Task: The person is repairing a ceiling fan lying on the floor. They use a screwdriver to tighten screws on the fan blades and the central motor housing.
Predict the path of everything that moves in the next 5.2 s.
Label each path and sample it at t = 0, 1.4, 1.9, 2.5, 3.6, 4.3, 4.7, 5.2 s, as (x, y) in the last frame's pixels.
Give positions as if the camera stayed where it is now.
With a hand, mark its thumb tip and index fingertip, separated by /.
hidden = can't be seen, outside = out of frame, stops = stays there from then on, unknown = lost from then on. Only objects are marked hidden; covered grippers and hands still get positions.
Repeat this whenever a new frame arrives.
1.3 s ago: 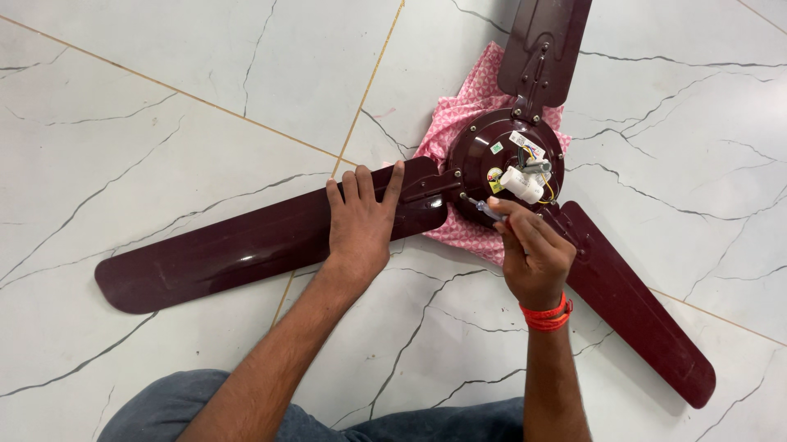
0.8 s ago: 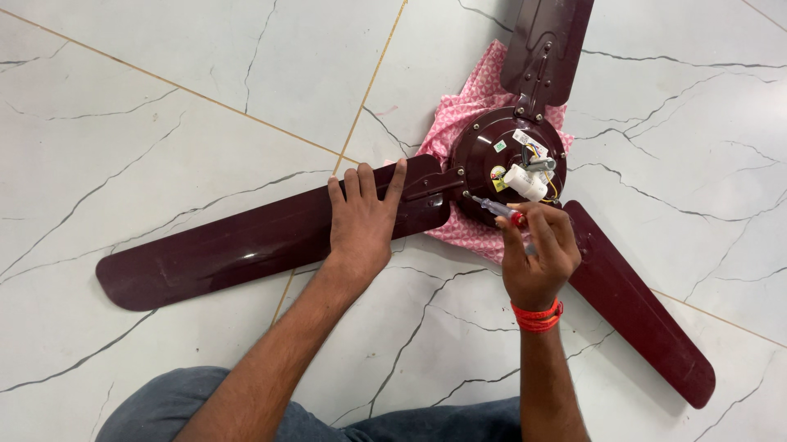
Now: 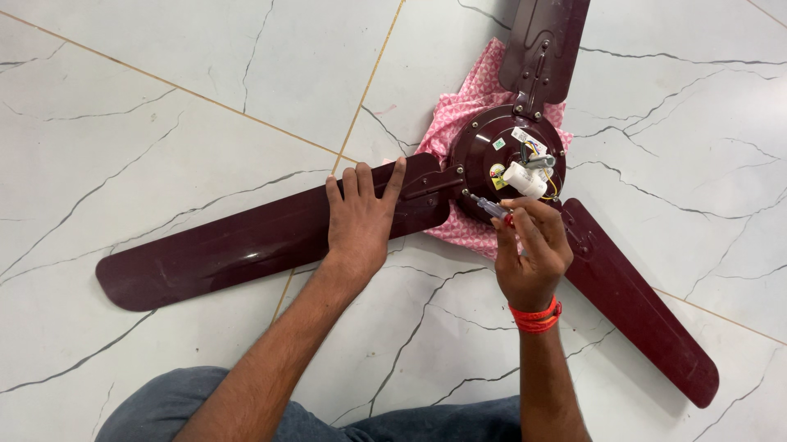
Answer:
clear screwdriver with red cap: (494, 210) (626, 226) (553, 234) (541, 234) (604, 233) (582, 228) stops
right hand: (496, 215)/(507, 208) (631, 221)/(652, 221) (553, 235)/(573, 227) (535, 234)/(557, 227) (611, 236)/(640, 224) (580, 226)/(604, 221) (579, 227)/(603, 220) (579, 227)/(598, 221)

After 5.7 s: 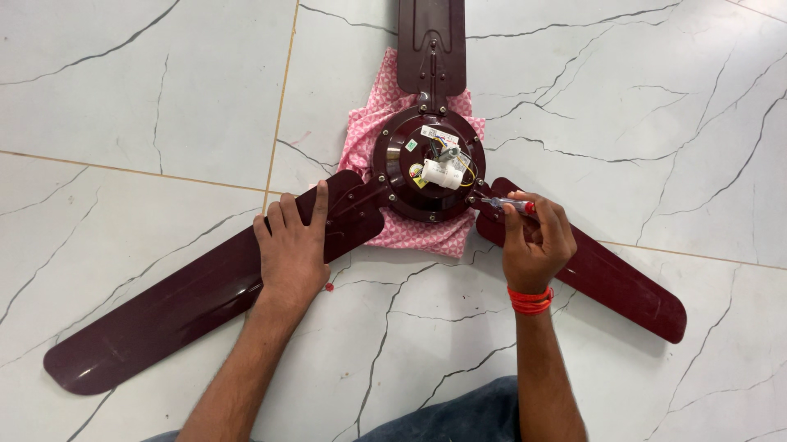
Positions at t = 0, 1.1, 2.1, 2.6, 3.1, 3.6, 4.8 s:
clear screwdriver with red cap: (507, 204) (501, 203) (514, 205) (519, 196) (519, 195) (518, 190) (507, 185)
left hand: (312, 264)/(320, 182) (314, 263)/(320, 183) (318, 266)/(322, 183) (319, 268)/(320, 183) (317, 266)/(321, 183) (318, 268)/(320, 185) (323, 278)/(318, 185)
right hand: (507, 202)/(523, 193) (506, 205)/(520, 195) (516, 202)/(536, 195) (524, 197)/(540, 192) (524, 197)/(541, 188) (531, 194)/(545, 174) (515, 181)/(526, 165)

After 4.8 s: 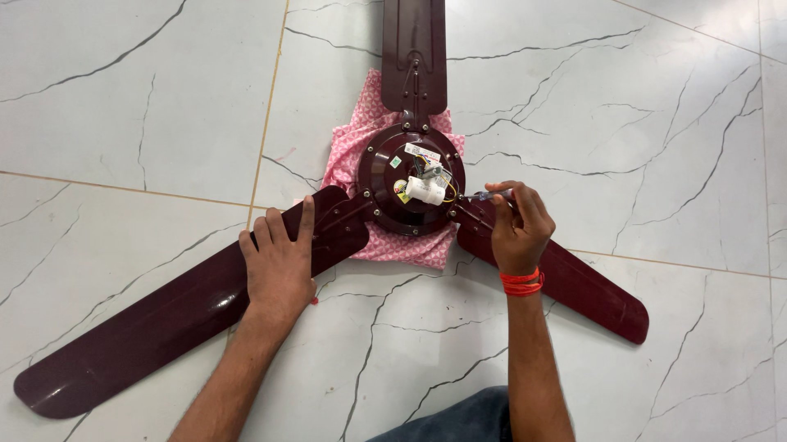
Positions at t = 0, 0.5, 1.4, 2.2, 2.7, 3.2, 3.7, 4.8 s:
clear screwdriver with red cap: (489, 195) (498, 197) (509, 211) (509, 203) (498, 206) (491, 200) (491, 209) (514, 215)
left hand: (312, 289)/(306, 198) (310, 286)/(308, 198) (313, 274)/(322, 206) (317, 272)/(327, 207) (315, 275)/(325, 205) (314, 276)/(325, 207) (311, 283)/(322, 207) (306, 287)/(314, 208)
right hand: (498, 192)/(507, 176) (502, 196)/(512, 188) (518, 208)/(529, 192) (512, 198)/(534, 212) (503, 206)/(520, 214) (503, 196)/(519, 208) (505, 212)/(513, 216) (501, 209)/(531, 189)

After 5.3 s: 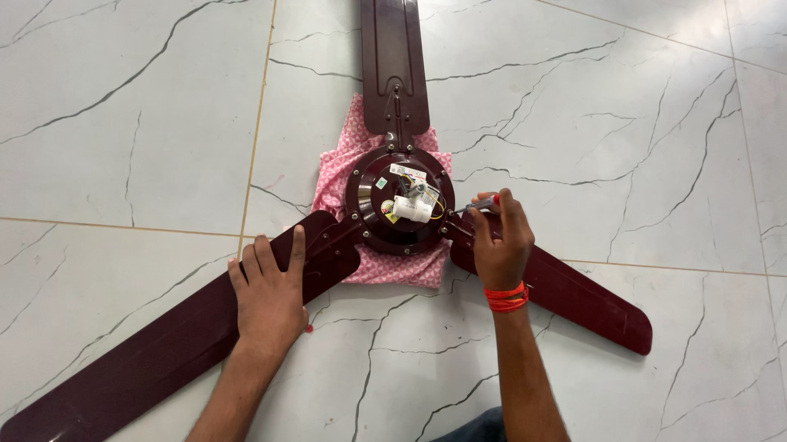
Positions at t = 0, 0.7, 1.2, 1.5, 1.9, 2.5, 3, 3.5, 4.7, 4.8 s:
clear screwdriver with red cap: (482, 205) (472, 212) (480, 210) (470, 213) (467, 210) (523, 205) (513, 200) (493, 207) (485, 205) (485, 207)
left hand: (299, 313)/(295, 229) (293, 306)/(294, 228) (293, 307)/(294, 227) (293, 305)/(294, 226) (288, 298)/(294, 224) (295, 308)/(293, 226) (291, 307)/(293, 226) (293, 308)/(292, 226) (298, 315)/(293, 229) (300, 315)/(293, 229)
right hand: (475, 209)/(502, 182) (473, 210)/(480, 200) (479, 207)/(495, 188) (463, 210)/(475, 200) (467, 213)/(465, 199) (523, 197)/(558, 182) (510, 196)/(552, 174) (487, 203)/(512, 185) (487, 206)/(516, 172) (483, 206)/(508, 174)

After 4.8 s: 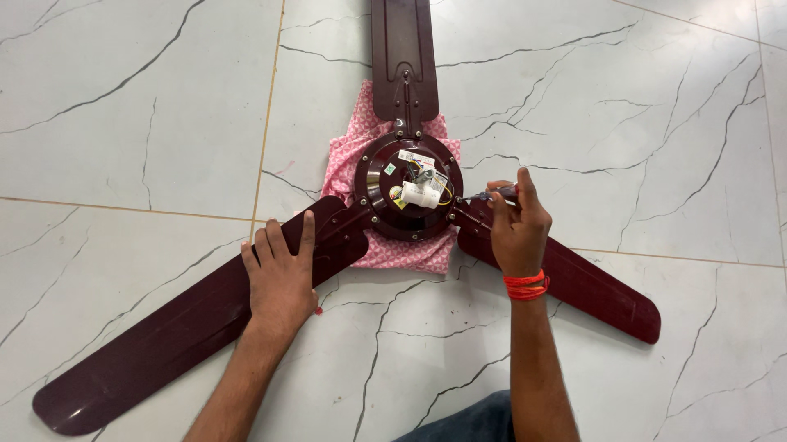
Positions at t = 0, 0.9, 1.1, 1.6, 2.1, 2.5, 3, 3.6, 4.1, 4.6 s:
clear screwdriver with red cap: (497, 194) (493, 195) (494, 195) (495, 202) (475, 206) (475, 206) (496, 203) (491, 201) (493, 209) (497, 224)
left hand: (311, 298)/(306, 213) (307, 290)/(304, 213) (308, 293)/(303, 213) (308, 292)/(305, 214) (309, 300)/(304, 214) (311, 302)/(307, 216) (321, 302)/(316, 221) (315, 290)/(320, 221) (317, 296)/(318, 219) (319, 302)/(311, 214)
right hand: (495, 193)/(520, 161) (490, 189)/(512, 170) (491, 192)/(509, 171) (526, 188)/(506, 183) (541, 193)/(514, 212) (544, 176)/(527, 207) (494, 198)/(527, 219) (492, 204)/(504, 202) (492, 215)/(493, 206) (498, 229)/(508, 217)

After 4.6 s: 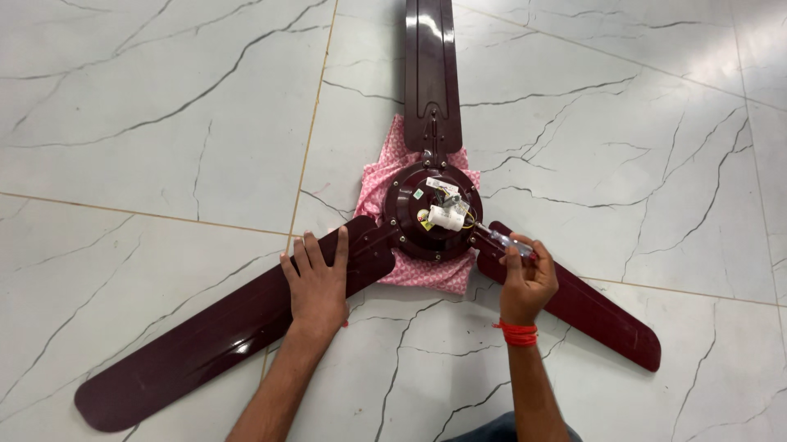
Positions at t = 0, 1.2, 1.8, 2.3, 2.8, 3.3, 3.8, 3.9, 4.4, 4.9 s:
clear screwdriver with red cap: (509, 243) (492, 239) (503, 243) (503, 188) (470, 154) (472, 153) (466, 143) (465, 142) (462, 144) (452, 151)
left hand: (342, 311)/(340, 229) (420, 286)/(391, 236) (431, 276)/(405, 238) (430, 273)/(403, 237) (431, 273)/(405, 236) (431, 272)/(405, 235) stops
right hand: (511, 247)/(519, 237) (490, 246)/(499, 240) (498, 246)/(506, 240) (499, 187)/(506, 181) (467, 152)/(480, 141) (471, 152)/(485, 138) (471, 129)/(477, 145) (471, 125)/(480, 149) (473, 139)/(482, 152) (461, 149)/(474, 160)

